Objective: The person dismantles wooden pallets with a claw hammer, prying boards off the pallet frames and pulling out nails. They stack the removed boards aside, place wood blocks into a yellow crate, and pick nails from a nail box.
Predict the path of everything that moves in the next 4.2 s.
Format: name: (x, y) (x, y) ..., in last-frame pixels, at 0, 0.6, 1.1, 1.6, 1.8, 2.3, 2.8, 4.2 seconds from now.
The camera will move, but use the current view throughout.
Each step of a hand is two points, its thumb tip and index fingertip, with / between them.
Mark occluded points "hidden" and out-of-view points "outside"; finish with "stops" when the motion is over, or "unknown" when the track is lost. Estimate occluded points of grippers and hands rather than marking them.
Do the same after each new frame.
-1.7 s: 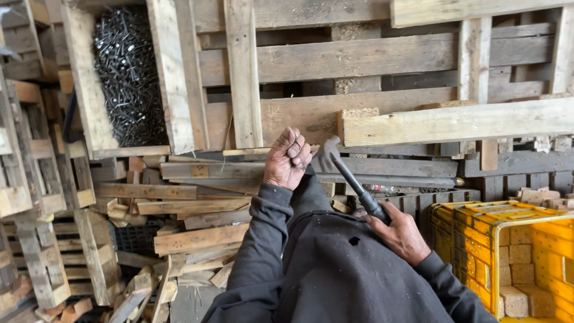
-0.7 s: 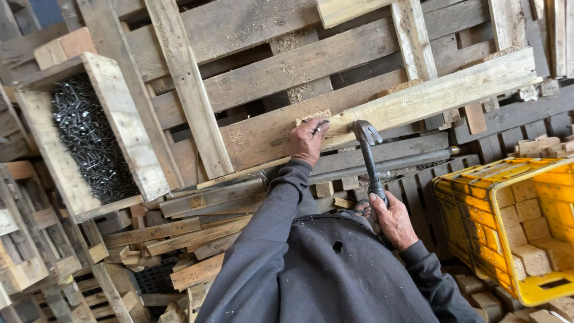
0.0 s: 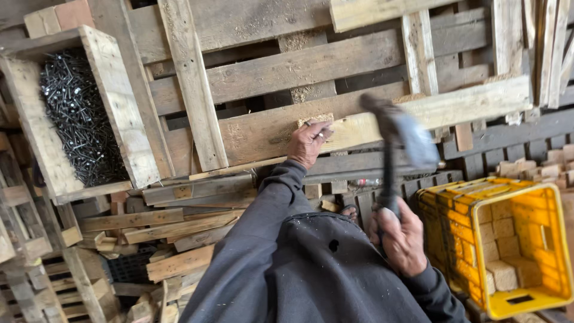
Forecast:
claw hammer: (390, 163) (516, 199) (551, 186) (557, 161) (456, 190) (362, 161) (369, 155) (386, 125)
a few steel nails: (319, 133) (291, 105) (288, 104) (286, 103) (285, 106) (284, 129) (309, 158) hidden
left hand: (329, 125)/(329, 120) (291, 96)/(290, 99) (286, 95)/(285, 101) (285, 95)/(283, 97) (287, 101)/(282, 98) (276, 115)/(281, 117) (302, 149)/(310, 147) (276, 139)/(277, 137)
right hand: (382, 209)/(376, 210) (465, 220)/(432, 206) (487, 174)/(459, 180) (499, 166)/(477, 169) (413, 183)/(410, 183) (362, 194)/(362, 193) (347, 203)/(353, 192) (348, 167)/(356, 160)

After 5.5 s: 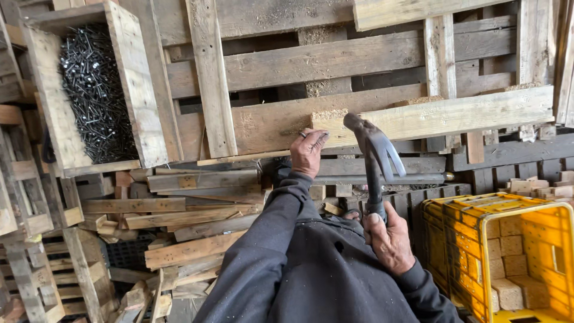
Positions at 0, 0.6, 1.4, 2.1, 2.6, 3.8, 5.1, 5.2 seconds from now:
claw hammer: (372, 175) (512, 232) (502, 121) (413, 177) (267, 97) (244, 97) stops
pale plank with attached blocks: (435, 118) (435, 118) (435, 118) (435, 118) (435, 118) (428, 143) outside outside
left hand: (327, 135)/(326, 129) (320, 156)/(303, 113) (326, 152)/(312, 100) (319, 143)/(300, 112) (108, 100)/(112, 101) (363, 148)/(343, 148) outside outside
right hand: (369, 212)/(368, 214) (441, 233)/(422, 209) (447, 192)/(436, 192) (387, 202)/(382, 199) (279, 131)/(286, 135) (407, 144)/(403, 150) outside outside

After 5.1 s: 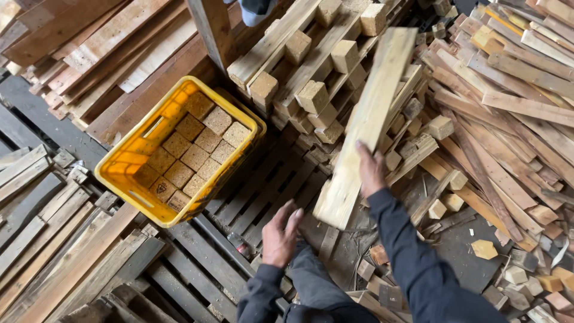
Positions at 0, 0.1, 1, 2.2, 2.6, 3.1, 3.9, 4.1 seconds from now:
pale plank with attached blocks: (366, 126) (380, 103) hidden hidden hidden hidden hidden hidden
left hand: (297, 215)/(289, 205) (290, 229)/(283, 222) outside outside outside outside outside outside
right hand: (359, 140)/(371, 145) (369, 117)/(388, 125) outside outside outside outside outside outside

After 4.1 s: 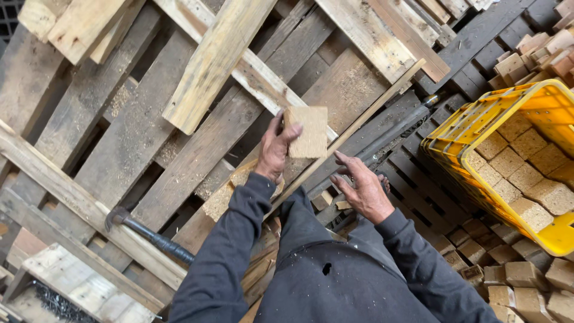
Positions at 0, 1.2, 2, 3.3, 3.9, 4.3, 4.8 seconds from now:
chipboard block: (306, 132) (370, 77) stops
chipboard block: (247, 172) hidden (267, 168) (279, 156) (280, 158) (278, 156) (292, 157)
chipboard block: (220, 203) (220, 203) (220, 203) (220, 203) (234, 199) (236, 208) (228, 207)
left hand: (302, 132)/(287, 110) (354, 94)/(320, 48) (235, 202)/(195, 177) (223, 212)/(203, 173) (252, 223)/(234, 174) (269, 225)/(236, 178) (289, 215)/(244, 176)
right hand: (334, 181)/(336, 153) (348, 186)/(348, 169) (288, 181)/(291, 132) (292, 172)/(299, 130) (290, 179)/(298, 136) (291, 176)/(292, 136) (324, 151)/(288, 137)

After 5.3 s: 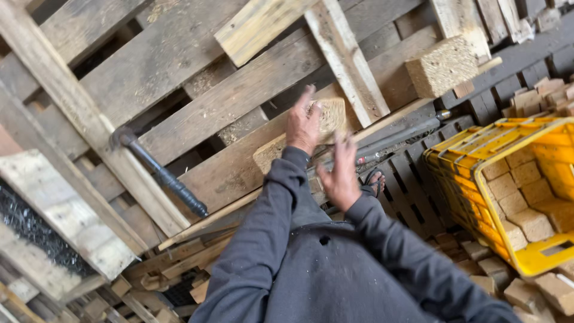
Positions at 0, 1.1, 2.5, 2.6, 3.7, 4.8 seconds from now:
pale wooden board: (262, 24) outside (355, 130) (355, 130) (376, 125) (187, 197)
chipboard block: (326, 118) (341, 127) hidden hidden hidden hidden
left hand: (324, 103)/(313, 84) (297, 49)/outside (347, 173)/(318, 114) (381, 154)/(362, 91) (447, 107)/(445, 37) (86, 269)/(83, 262)
right hand: (318, 161)/(337, 125) (364, 153)/(360, 143) (426, 109)/(481, 75) (413, 110)/(479, 74) (412, 109)/(466, 72) (163, 229)/(153, 228)

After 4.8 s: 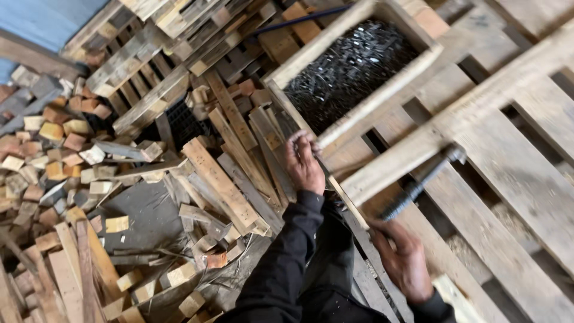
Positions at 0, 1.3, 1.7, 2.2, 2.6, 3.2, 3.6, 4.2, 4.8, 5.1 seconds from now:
handful of steel nails: hidden (300, 119) (302, 121) (335, 92) (330, 104) (336, 115) (310, 114) (343, 108) (414, 193) (413, 208)
left hand: (304, 142)/(309, 137) (293, 117)/(294, 111) (289, 114)/(291, 110) (328, 77)/(337, 89) (314, 93)/(328, 94) (325, 97)/(335, 105) (299, 102)/(313, 98) (327, 92)/(340, 100) (415, 186)/(416, 190) (412, 203)/(414, 198)
right hand: (373, 236)/(370, 224) (308, 126)/(311, 117) (316, 119)/(318, 112) (334, 98)/(334, 96) (339, 103)/(340, 95) (335, 101)/(334, 98) (319, 91)/(319, 86) (353, 104)/(353, 103) (432, 194)/(429, 194) (429, 209)/(424, 207)

